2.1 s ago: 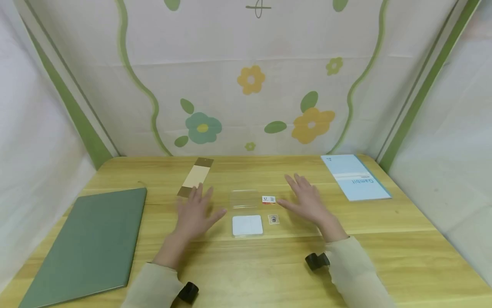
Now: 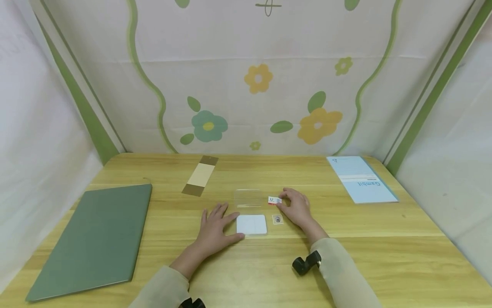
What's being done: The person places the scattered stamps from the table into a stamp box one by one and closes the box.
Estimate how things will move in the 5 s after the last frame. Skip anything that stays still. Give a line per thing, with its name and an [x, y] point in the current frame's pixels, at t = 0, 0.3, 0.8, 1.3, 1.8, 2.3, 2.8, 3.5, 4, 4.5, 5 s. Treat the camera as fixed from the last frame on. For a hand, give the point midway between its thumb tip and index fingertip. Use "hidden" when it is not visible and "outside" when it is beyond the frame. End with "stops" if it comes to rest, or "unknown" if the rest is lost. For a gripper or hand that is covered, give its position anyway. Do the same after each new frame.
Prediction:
white and red stamp: [274, 201] [275, 201] [275, 202] [275, 201] [276, 201] [276, 202] [276, 202] [276, 201] [268, 202] [247, 222] [245, 226]
right hand: [279, 202] [279, 203] [278, 203] [279, 202] [278, 202] [277, 204] [276, 203] [278, 199] [269, 200] [249, 219] [246, 223]

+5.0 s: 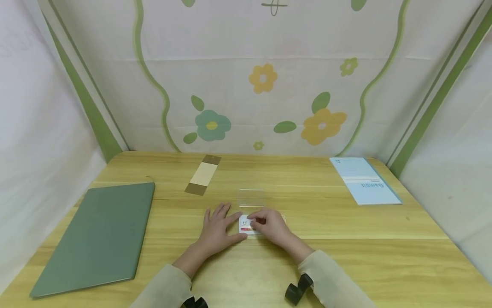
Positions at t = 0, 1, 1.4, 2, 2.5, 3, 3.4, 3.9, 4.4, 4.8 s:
small beige stamp with dark picture: [280, 220] [280, 220] [280, 220] [280, 219] [281, 219] [280, 219] [266, 215] [262, 222] stops
right hand: [249, 223] [267, 206] [284, 215] [282, 220] [283, 219] [279, 217] [266, 213] [262, 220] [262, 224] [262, 224]

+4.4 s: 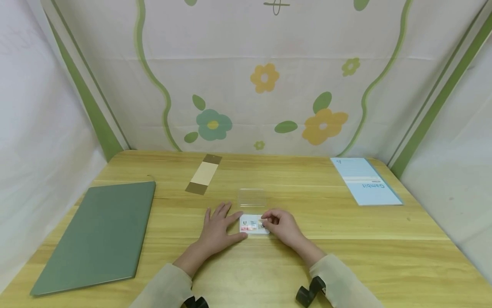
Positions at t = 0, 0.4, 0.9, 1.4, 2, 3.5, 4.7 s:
clear plastic box lid: [253, 198] [253, 198] [253, 198] [253, 198] [253, 198] [253, 198] [255, 220]

